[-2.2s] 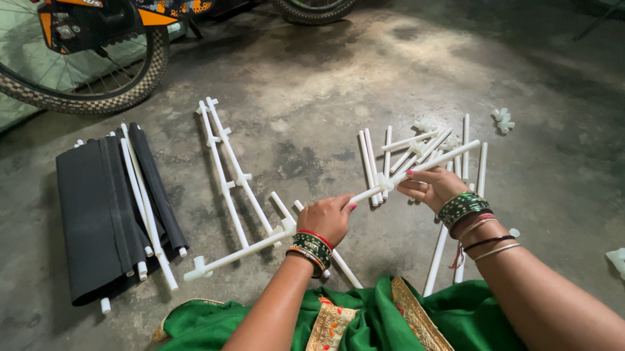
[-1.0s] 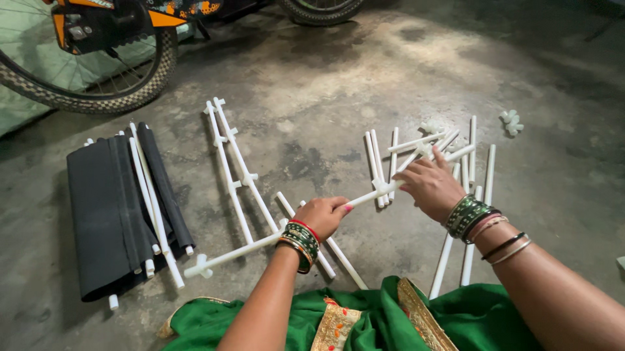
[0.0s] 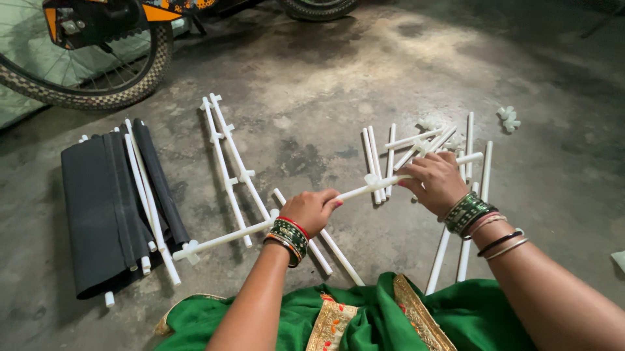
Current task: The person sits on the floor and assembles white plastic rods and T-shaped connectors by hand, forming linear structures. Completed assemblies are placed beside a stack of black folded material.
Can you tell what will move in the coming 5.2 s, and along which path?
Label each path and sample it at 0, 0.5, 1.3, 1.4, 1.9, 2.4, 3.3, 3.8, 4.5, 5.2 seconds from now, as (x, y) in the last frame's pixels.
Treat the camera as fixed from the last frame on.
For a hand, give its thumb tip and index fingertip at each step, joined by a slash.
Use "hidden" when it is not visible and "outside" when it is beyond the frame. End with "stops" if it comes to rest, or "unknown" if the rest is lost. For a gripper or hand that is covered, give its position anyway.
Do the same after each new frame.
long white rod assembly with connectors: (327, 203) (328, 206) (329, 209) (330, 208) (335, 207) (315, 200) (269, 152) (259, 167) (260, 169) (233, 181)
white plastic T-connector: (514, 235) (514, 235) (514, 235) (514, 235) (514, 235) (514, 235) (514, 235) (482, 205) (455, 180) (396, 185)
left hand: (340, 200)/(337, 197) (342, 208)/(338, 203) (349, 210)/(341, 208) (350, 208)/(341, 208) (354, 208)/(345, 205) (333, 201)/(328, 199) (356, 194)/(356, 196) (348, 193)/(348, 193) (342, 188)/(343, 188) (325, 182)/(326, 183)
right hand: (401, 182)/(403, 176) (404, 194)/(406, 194) (390, 208)/(386, 194) (389, 206)/(391, 194) (392, 200)/(395, 206) (413, 188)/(419, 183) (370, 208)/(367, 203) (498, 188)/(504, 185) (464, 180)/(464, 167) (406, 183)/(396, 175)

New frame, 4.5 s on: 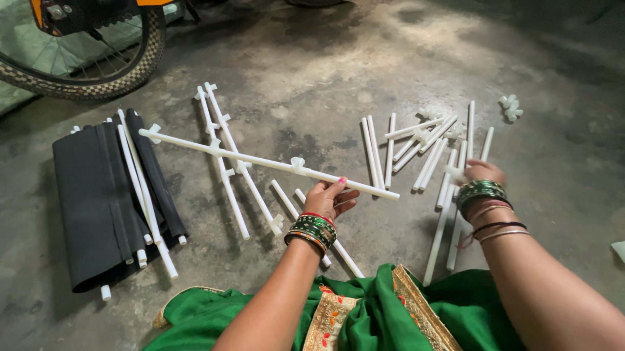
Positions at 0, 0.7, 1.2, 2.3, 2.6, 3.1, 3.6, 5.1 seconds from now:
long white rod assembly with connectors: (259, 161) (231, 173) (229, 178) (232, 176) (231, 179) (222, 178) (227, 177) (232, 156)
white plastic T-connector: (456, 173) (397, 177) (392, 175) (389, 177) (382, 176) (373, 177) (375, 175) (388, 181)
left hand: (342, 180)/(343, 181) (324, 174)/(325, 176) (321, 175)/(323, 176) (324, 174)/(325, 177) (321, 174)/(322, 177) (316, 173)/(315, 175) (320, 172)/(318, 173) (339, 171)/(337, 168)
right hand: (465, 172)/(466, 159) (406, 175)/(396, 167) (392, 176)/(387, 173) (399, 172)/(393, 175) (391, 173)/(385, 174) (381, 180)/(379, 175) (379, 180)/(377, 168) (385, 175)/(380, 180)

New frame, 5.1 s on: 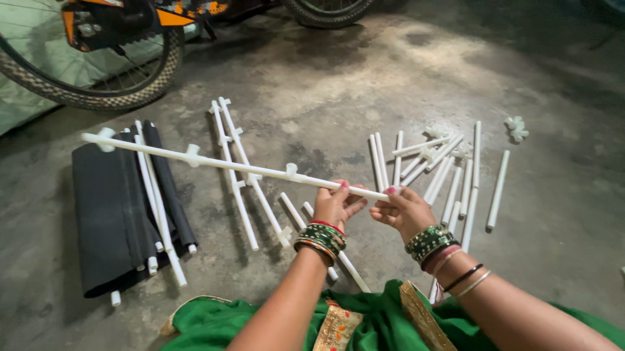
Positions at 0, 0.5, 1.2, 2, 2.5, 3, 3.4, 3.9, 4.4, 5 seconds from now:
long white rod assembly with connectors: (242, 168) (262, 150) (267, 188) (335, 197) (370, 194) (373, 193) (374, 192) (361, 185) (330, 180) (287, 167)
white plastic T-connector: (393, 196) (394, 191) (410, 193) (489, 192) (526, 186) (530, 172) (527, 176) (535, 199) (493, 204) (388, 282)
left hand: (344, 185)/(343, 182) (324, 179)/(325, 178) (270, 179)/(268, 180) (342, 192)/(342, 192) (307, 187)/(319, 192) (307, 183)/(311, 186) (310, 182)/(313, 183) (371, 196)/(368, 186) (339, 184)/(334, 177) (296, 178)/(289, 169)
right hand: (389, 190)/(385, 195) (393, 185)/(390, 188) (411, 181)/(411, 193) (443, 182)/(437, 188) (431, 188)/(427, 187) (433, 180)/(430, 180) (434, 181)/(433, 182) (417, 185)/(409, 184) (392, 186)/(374, 182) (390, 195)/(367, 207)

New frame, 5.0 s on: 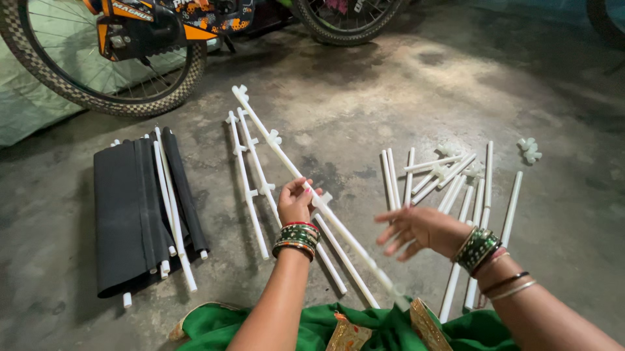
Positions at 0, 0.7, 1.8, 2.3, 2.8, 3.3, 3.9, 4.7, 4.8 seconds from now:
long white rod assembly with connectors: (301, 178) (310, 178) (293, 158) (297, 165) stops
long white rod assembly with connectors: (245, 182) (245, 182) (245, 182) (245, 182) (245, 182) (245, 182) (245, 182) (223, 196) (223, 197)
white plastic T-connector: (399, 299) (378, 266) hidden (336, 229) stops
white plastic T-connector: (440, 172) (440, 172) (440, 172) (440, 172) (440, 172) (440, 172) (422, 191) (393, 223) (393, 226)
left hand: (309, 190)/(303, 181) (318, 194)/(313, 181) (316, 203)/(315, 199) (325, 207)/(325, 203) (376, 227)/(368, 215) (360, 220)/(354, 211) (274, 221)/(265, 216) (228, 248)/(223, 244) (231, 251)/(222, 246)
right hand: (405, 211)/(380, 222) (369, 249)/(367, 251) (333, 212)/(338, 208) (368, 214)/(372, 212) (451, 220)/(460, 213) (440, 202)/(443, 180) (436, 197)/(431, 191) (395, 223)/(392, 213) (395, 224)/(392, 214)

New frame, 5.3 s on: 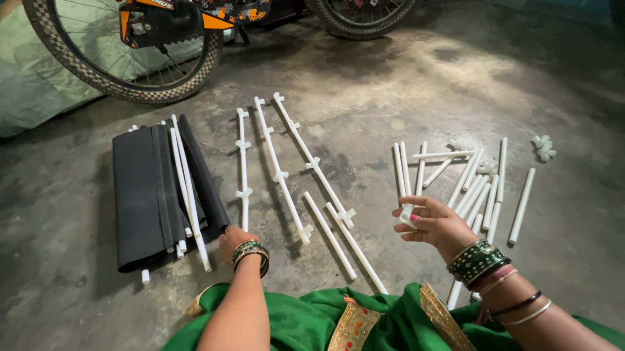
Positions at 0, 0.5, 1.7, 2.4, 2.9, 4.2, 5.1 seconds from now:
long white rod assembly with connectors: (244, 181) (277, 159) (294, 183) (296, 165) (298, 151) (285, 163) (258, 159)
white plastic T-connector: (407, 214) (420, 216) (400, 212) (393, 221) (393, 214) (436, 200) (309, 231)
left hand: (249, 235)/(240, 235) (299, 175)/(305, 181) (367, 193)/(362, 196) (369, 196)/(363, 194) (365, 188)/(363, 189) (300, 164)/(301, 158) (284, 211)/(278, 198)
right hand: (412, 217)/(402, 202) (425, 202)/(414, 197) (395, 218)/(400, 209) (403, 216)/(396, 218) (395, 211)/(394, 229) (440, 195)/(422, 202) (398, 218)/(391, 218)

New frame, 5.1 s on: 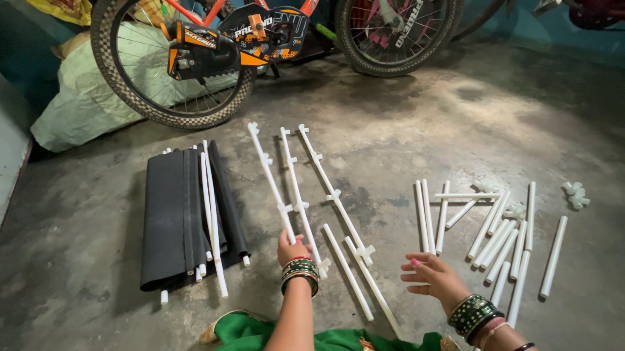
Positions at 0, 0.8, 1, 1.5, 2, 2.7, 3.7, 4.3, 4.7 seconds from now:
long white rod assembly with connectors: (275, 190) (273, 202) (265, 217) stops
white plastic T-connector: (321, 267) (294, 282) (281, 290) (281, 290) (281, 290) (281, 290) (281, 290) hidden hidden
short white plastic rod: (460, 214) (460, 214) (460, 214) (460, 214) (460, 214) (460, 214) (494, 222) outside outside
left hand: (297, 243)/(291, 229) (276, 237)/(274, 226) (307, 226)/(305, 215) (398, 257)/(400, 242) (418, 268)/(422, 249) (438, 248)/(431, 235) (483, 236)/(475, 228) outside outside
right hand: (414, 260)/(407, 258) (417, 261)/(410, 261) (417, 262)/(412, 262) (422, 266)/(424, 263) (445, 260)/(456, 251) (454, 256)/(463, 250) (492, 246)/(496, 248) outside outside

